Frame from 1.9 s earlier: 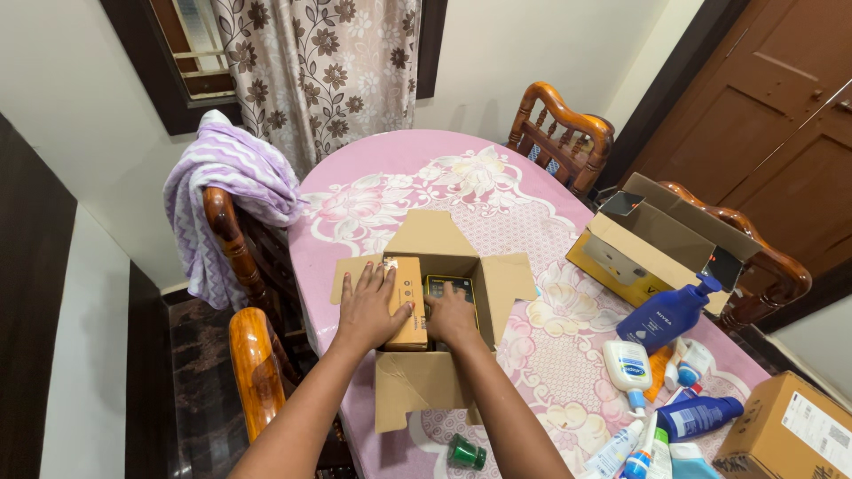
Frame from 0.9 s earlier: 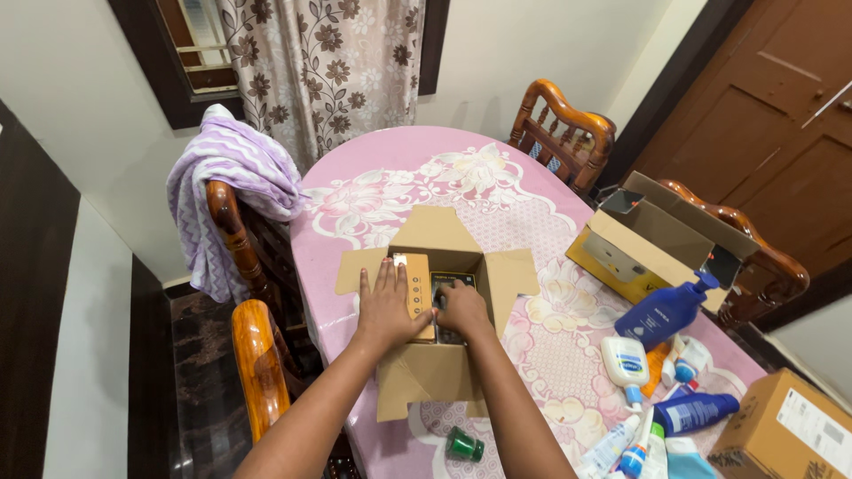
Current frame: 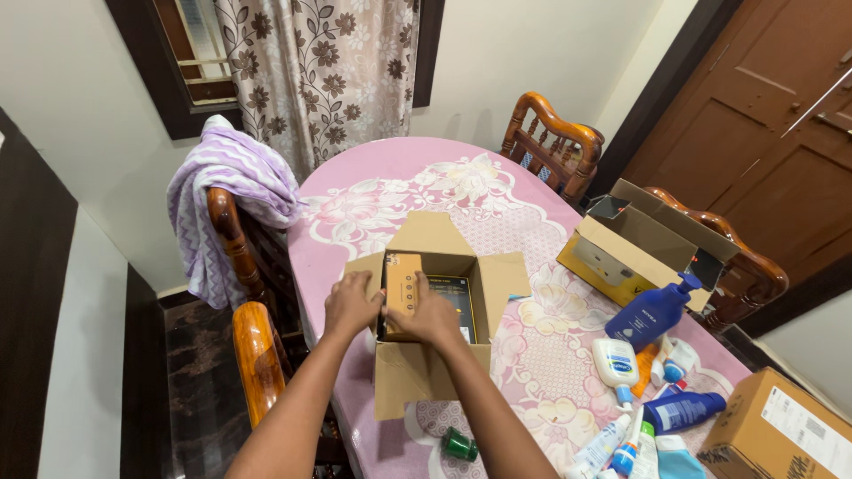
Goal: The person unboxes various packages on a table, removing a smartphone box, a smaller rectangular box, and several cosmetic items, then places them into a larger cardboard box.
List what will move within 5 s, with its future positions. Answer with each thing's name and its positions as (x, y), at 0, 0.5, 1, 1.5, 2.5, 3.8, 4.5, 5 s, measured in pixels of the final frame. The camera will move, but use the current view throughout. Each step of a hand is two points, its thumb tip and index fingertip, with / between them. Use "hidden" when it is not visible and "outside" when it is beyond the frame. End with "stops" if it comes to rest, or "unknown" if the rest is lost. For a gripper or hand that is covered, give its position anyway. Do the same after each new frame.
left hand: (382, 292)/(367, 272) (382, 290)/(374, 272) (413, 309)/(372, 272) (422, 325)/(370, 266) (399, 306)/(376, 267) (398, 292)/(388, 264) (396, 288)/(387, 263) (414, 304)/(403, 268)
right hand: (385, 312)/(423, 268) (436, 299)/(426, 307) (429, 316)/(431, 317) (428, 314)/(435, 320) (420, 302)/(440, 304) (402, 299)/(422, 269) (452, 291)/(457, 273) (502, 323)/(499, 309)

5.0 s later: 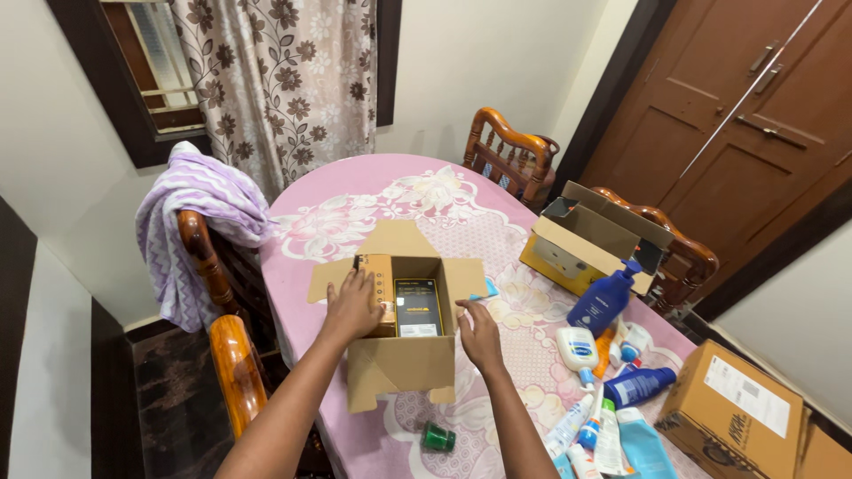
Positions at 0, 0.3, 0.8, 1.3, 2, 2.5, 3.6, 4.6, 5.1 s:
small orange-brown carton with white label: (377, 293) (366, 247) stops
large open brown cardboard box: (402, 314) (402, 314) (390, 313) (388, 306) (382, 264) (383, 261) (385, 269) stops
open yellow box with black flaps: (592, 246) (592, 246) (592, 246) (592, 246) (592, 246) (592, 246) (592, 246) (593, 240) (547, 244)
left hand: (381, 306)/(368, 273) (432, 320)/(423, 281) (431, 373)/(428, 326) (396, 340)/(403, 333) (387, 291)/(395, 284) (388, 301)/(398, 271) (475, 332)/(472, 299) (514, 282)/(518, 254) (460, 316)/(459, 301)
right hand: (463, 315)/(459, 303) (484, 326)/(482, 315) (467, 333)/(468, 326) (441, 319)/(441, 323) (426, 282)/(431, 288) (442, 287)/(439, 306) (540, 331)/(542, 326) (565, 266)/(570, 248) (547, 268)/(544, 258)

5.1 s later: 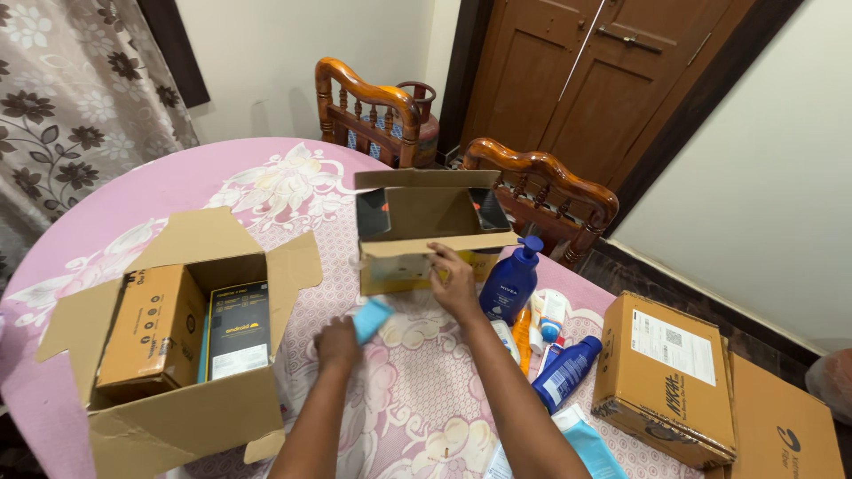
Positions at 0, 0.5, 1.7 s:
open yellow box with black flaps: (429, 234) (406, 263) (403, 375)
small light blue tube with white cap: (369, 319) (458, 403) hidden
left hand: (351, 343)/(346, 323) (439, 428)/(442, 384) (383, 452)/(365, 443)
right hand: (433, 269)/(427, 257) (426, 303)/(420, 297) (416, 409)/(414, 397)

